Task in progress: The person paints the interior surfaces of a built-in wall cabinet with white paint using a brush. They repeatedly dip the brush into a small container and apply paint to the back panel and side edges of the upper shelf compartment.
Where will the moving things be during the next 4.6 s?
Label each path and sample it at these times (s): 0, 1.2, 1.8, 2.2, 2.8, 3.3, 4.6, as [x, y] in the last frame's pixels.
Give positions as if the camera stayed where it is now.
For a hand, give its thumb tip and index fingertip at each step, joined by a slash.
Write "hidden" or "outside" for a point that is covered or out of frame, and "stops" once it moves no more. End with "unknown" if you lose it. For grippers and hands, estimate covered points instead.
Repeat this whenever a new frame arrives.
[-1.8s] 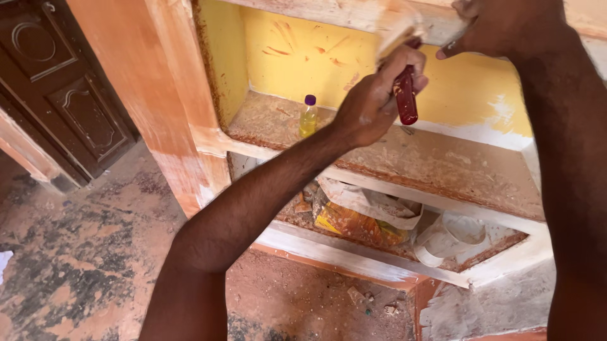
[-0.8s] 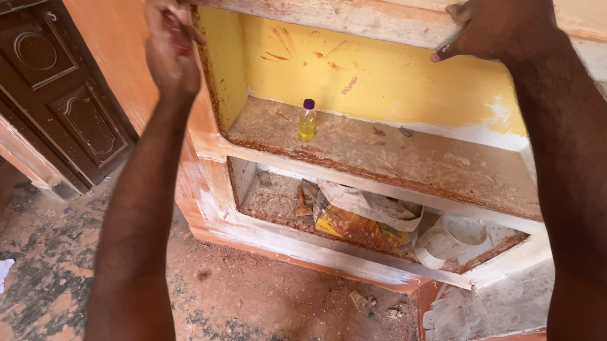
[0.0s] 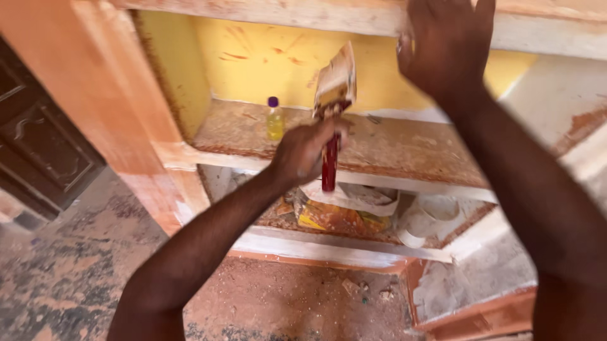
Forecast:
paintbrush with dark red handle: [332, 114] [462, 260] [456, 233] [447, 233] [439, 235] [464, 243] [465, 256]
left hand: [332, 135]/[341, 132] [403, 294]/[407, 264] [369, 317]/[368, 292] [354, 325]/[351, 304] [363, 313]/[362, 283] [405, 288]/[402, 254] [402, 263]/[408, 236]
right hand: [418, 53]/[422, 20] [474, 291]/[473, 280] [470, 249]/[470, 233] [458, 232]/[455, 227] [445, 231]/[441, 230] [486, 267]/[478, 248] [486, 270]/[481, 266]

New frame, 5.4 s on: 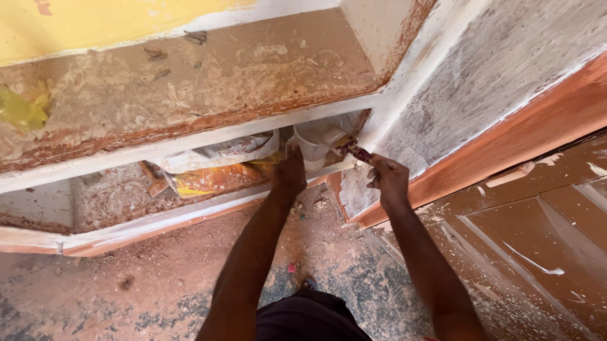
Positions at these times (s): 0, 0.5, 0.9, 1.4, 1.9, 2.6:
paintbrush with dark red handle: [353, 149] [352, 150] [351, 155] [357, 149] [337, 154] [354, 161]
right hand: [377, 160]/[372, 156] [372, 158]/[371, 149] [368, 159]/[362, 153] [366, 161]/[367, 146] [342, 178]/[338, 162] [363, 178]/[367, 162]

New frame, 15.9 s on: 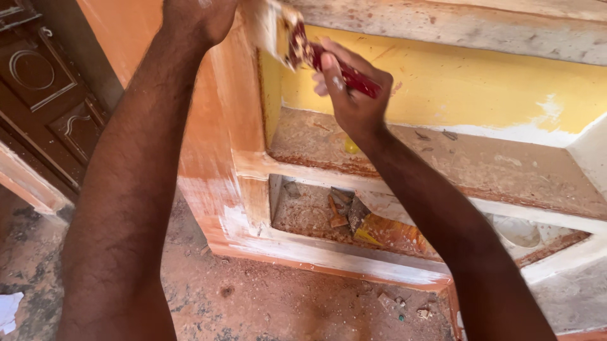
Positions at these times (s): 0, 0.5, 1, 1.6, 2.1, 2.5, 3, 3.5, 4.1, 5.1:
paintbrush with dark red handle: [308, 52] [410, 58] outside [558, 259] [525, 250] [516, 246] [520, 245] [550, 266] [575, 274] [563, 273]
right hand: [328, 60]/[326, 45] [434, 70]/[434, 55] outside [570, 278]/[566, 259] [519, 251]/[512, 238] [503, 242]/[503, 238] [510, 246]/[511, 237] [558, 279]/[555, 263] [592, 289]/[586, 278] [602, 284]/[583, 277]

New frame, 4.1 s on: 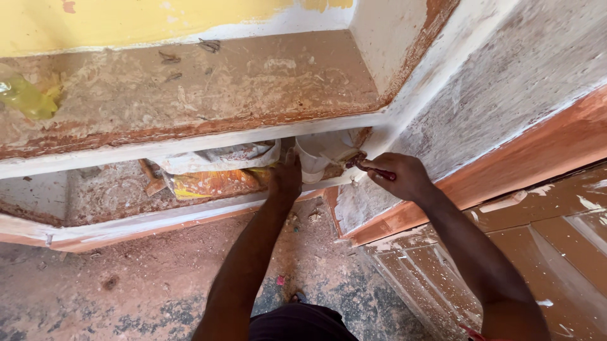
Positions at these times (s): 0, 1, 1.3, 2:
right hand: [369, 173]/[365, 163] [386, 160]/[375, 158] [399, 164]/[388, 161] [384, 157]/[375, 151]

